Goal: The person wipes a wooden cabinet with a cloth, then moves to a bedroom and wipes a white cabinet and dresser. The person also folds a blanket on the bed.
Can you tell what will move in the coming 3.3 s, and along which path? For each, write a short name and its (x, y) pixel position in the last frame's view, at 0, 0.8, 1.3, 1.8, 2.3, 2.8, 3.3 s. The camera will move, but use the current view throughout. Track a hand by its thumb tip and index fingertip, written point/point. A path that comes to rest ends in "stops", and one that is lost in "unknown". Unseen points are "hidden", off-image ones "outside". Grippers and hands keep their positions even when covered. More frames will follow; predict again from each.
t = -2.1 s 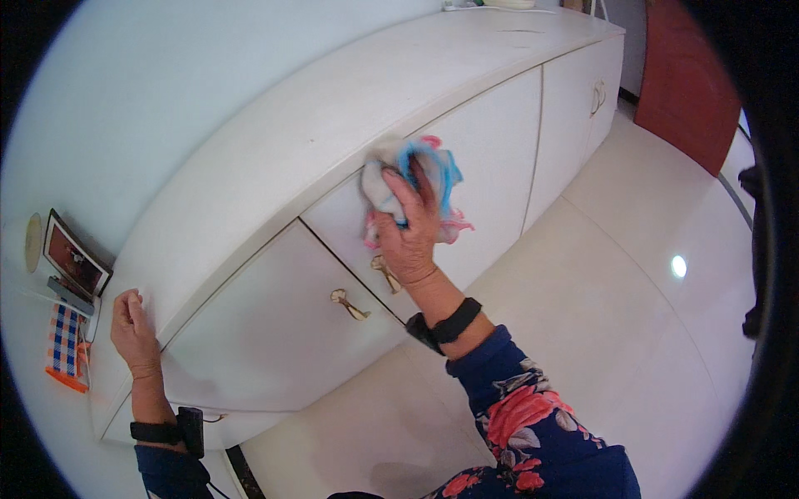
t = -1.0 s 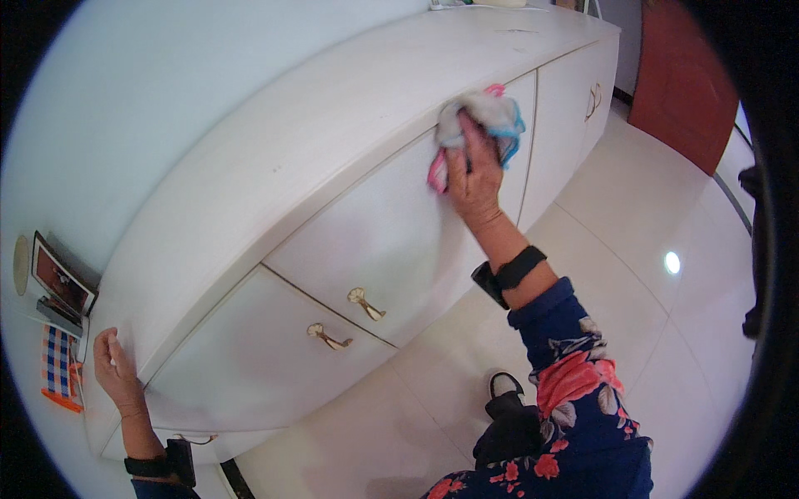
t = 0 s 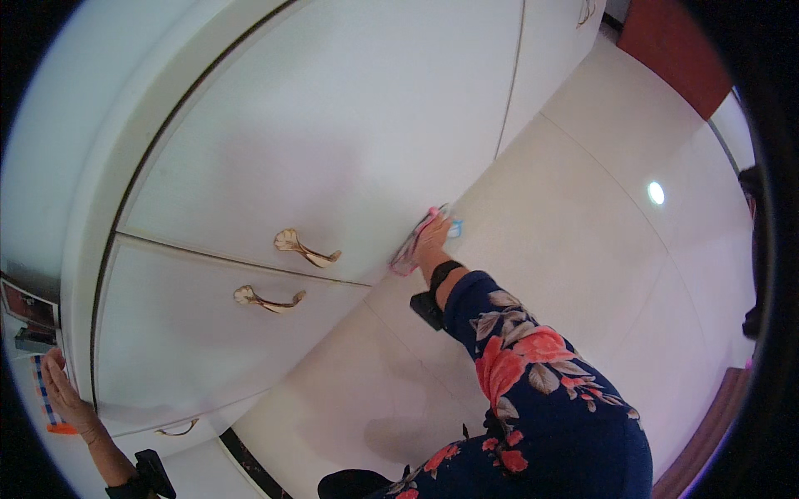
grey cloth with blue and pink edges: (422, 235) (388, 116) (410, 120) (465, 158) (339, 277) (410, 242) (483, 186)
left hand: (60, 366)/(53, 350) (61, 358)/(57, 343) (62, 366)/(51, 351) (60, 379)/(45, 367) (66, 362)/(53, 351) (72, 376)/(52, 361) (39, 369)/(32, 362)
right hand: (439, 213)/(434, 214) (351, 165)/(370, 119) (381, 144)/(385, 105) (481, 144)/(484, 140) (342, 282)/(344, 262) (407, 239)/(411, 230) (502, 163)/(487, 169)

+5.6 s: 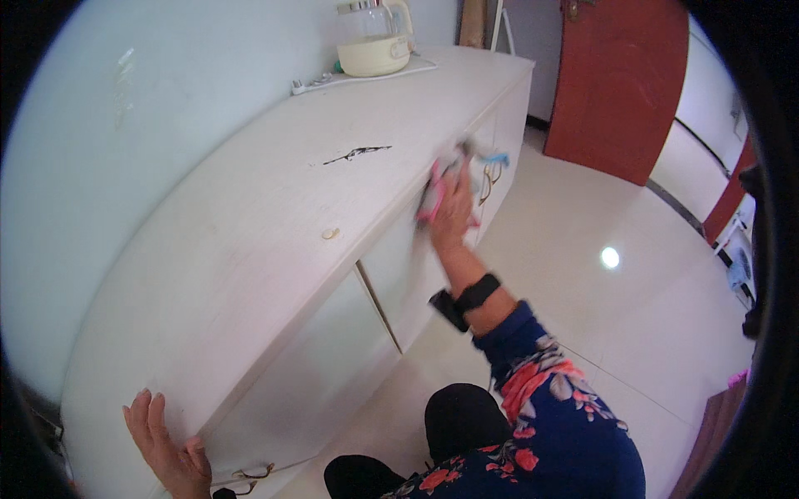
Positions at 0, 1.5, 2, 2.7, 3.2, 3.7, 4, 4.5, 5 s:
grey cloth with blue and pink edges: (456, 175) (466, 187) (464, 239) (438, 296) (454, 283) (410, 341) (415, 328) (367, 291) (447, 263)
left hand: (198, 431)/(159, 396) (173, 449)/(133, 419) (175, 444)/(130, 413) (163, 449)/(123, 418) (144, 470)/(104, 438) (224, 391)/(184, 371) (229, 397)/(193, 380) (246, 382)/(208, 368) (240, 385)/(196, 367)
right hand: (444, 175)/(456, 153) (452, 192)/(458, 171) (470, 233)/(463, 225) (454, 287)/(446, 279) (463, 271)/(455, 270) (406, 336)/(402, 338) (402, 316)/(406, 314) (357, 311)/(363, 284) (438, 262)/(452, 252)

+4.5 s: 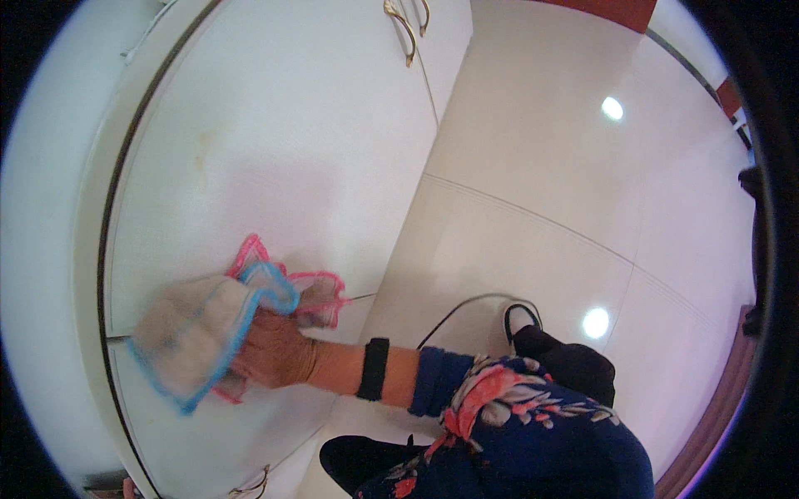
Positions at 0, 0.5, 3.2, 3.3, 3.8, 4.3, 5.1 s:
grey cloth with blue and pink edges: (222, 322) (391, 171) (439, 100) (484, 138) (578, 208) (494, 60) outside
right hand: (223, 360)/(202, 323) (374, 174)/(394, 151) (453, 57)/(452, 63) (492, 98)/(491, 104) (591, 162)/(579, 170) (503, 38)/(488, 45) outside

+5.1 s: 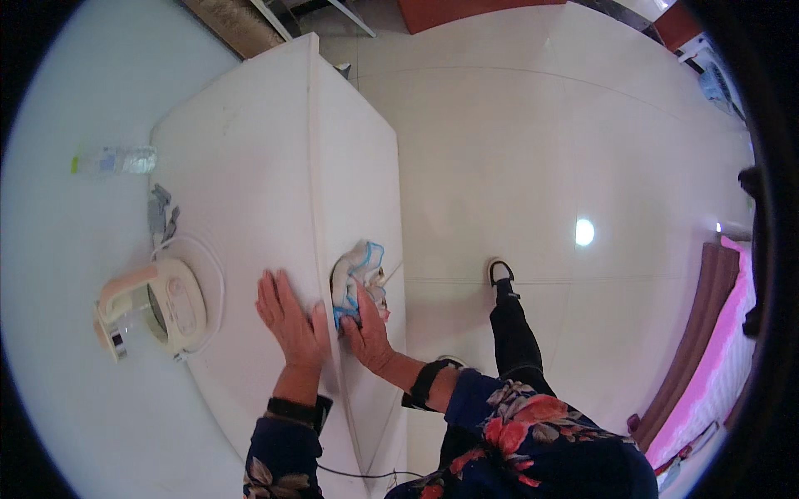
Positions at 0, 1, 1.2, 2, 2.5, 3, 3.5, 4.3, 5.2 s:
grey cloth with blue and pink edges: (360, 278) (344, 143) (356, 109) (400, 170) (396, 247) (361, 237) (380, 228) (348, 301) (312, 348)
left hand: (318, 305)/(278, 275) (321, 324)/(278, 294) (318, 329)/(274, 299) (310, 336)/(257, 303) (302, 333)/(252, 301) (307, 316)/(260, 285) (309, 322)/(260, 290) (325, 301)/(282, 271) (304, 377)/(306, 359)
right hand: (345, 311)/(359, 276) (331, 171)/(344, 140) (351, 127)/(362, 111) (397, 169)/(403, 169) (392, 248)/(398, 247) (354, 264)/(365, 235) (371, 247)/(383, 233) (344, 313)/(347, 295) (285, 335)/(270, 314)

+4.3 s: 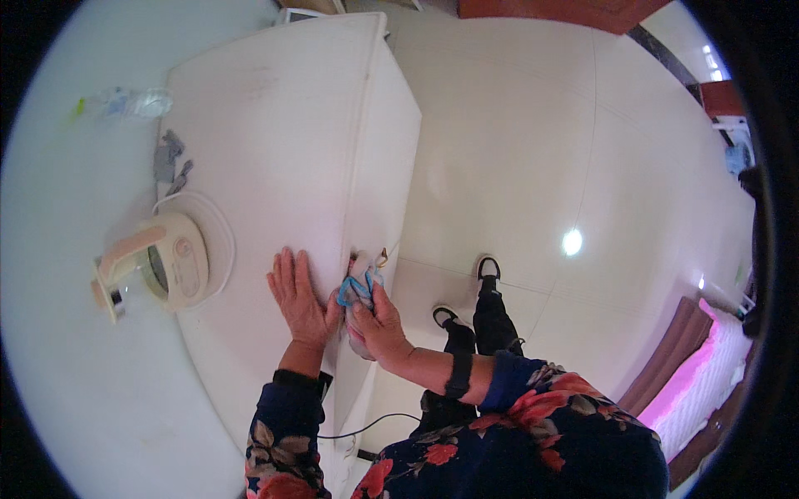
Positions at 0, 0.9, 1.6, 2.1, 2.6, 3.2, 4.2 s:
grey cloth with blue and pink edges: (360, 292) (340, 352) outside outside outside (533, 496) outside
left hand: (339, 290)/(300, 254) (325, 372)/(322, 351) outside outside outside outside/(541, 498) outside
right hand: (355, 304)/(357, 284) (326, 349)/(303, 317) outside outside outside (525, 485)/(526, 485) outside

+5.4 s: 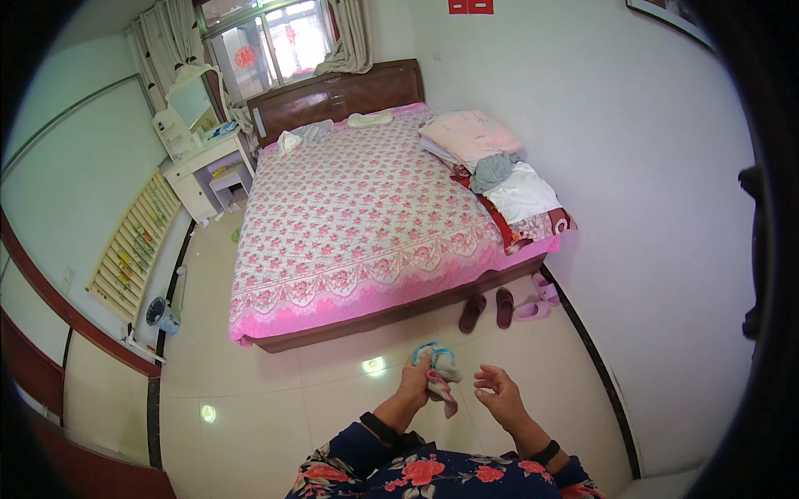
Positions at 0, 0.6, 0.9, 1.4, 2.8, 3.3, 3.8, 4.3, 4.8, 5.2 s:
grey cloth with blue and pink edges: (438, 374) (414, 348) (315, 374) (226, 384) (157, 296) (139, 355) (158, 259) (170, 220) (205, 178) (228, 158)
left hand: (432, 352)/(437, 350) (383, 345)/(382, 341) (291, 367)/(312, 358) (206, 382)/(222, 375) (152, 293)/(158, 292) (142, 351)/(145, 352) (159, 251)/(159, 255) (166, 216)/(172, 217) (204, 173)/(207, 175) (230, 147)/(232, 153)
right hand: (473, 394)/(479, 368) (424, 332)/(417, 312) (321, 364)/(313, 352) (230, 371)/(226, 363) (164, 294)/(163, 284) (196, 250)/(202, 247) (224, 231)/(232, 228) (232, 190)/(237, 188) (250, 191)/(257, 191) (271, 174)/(278, 174)

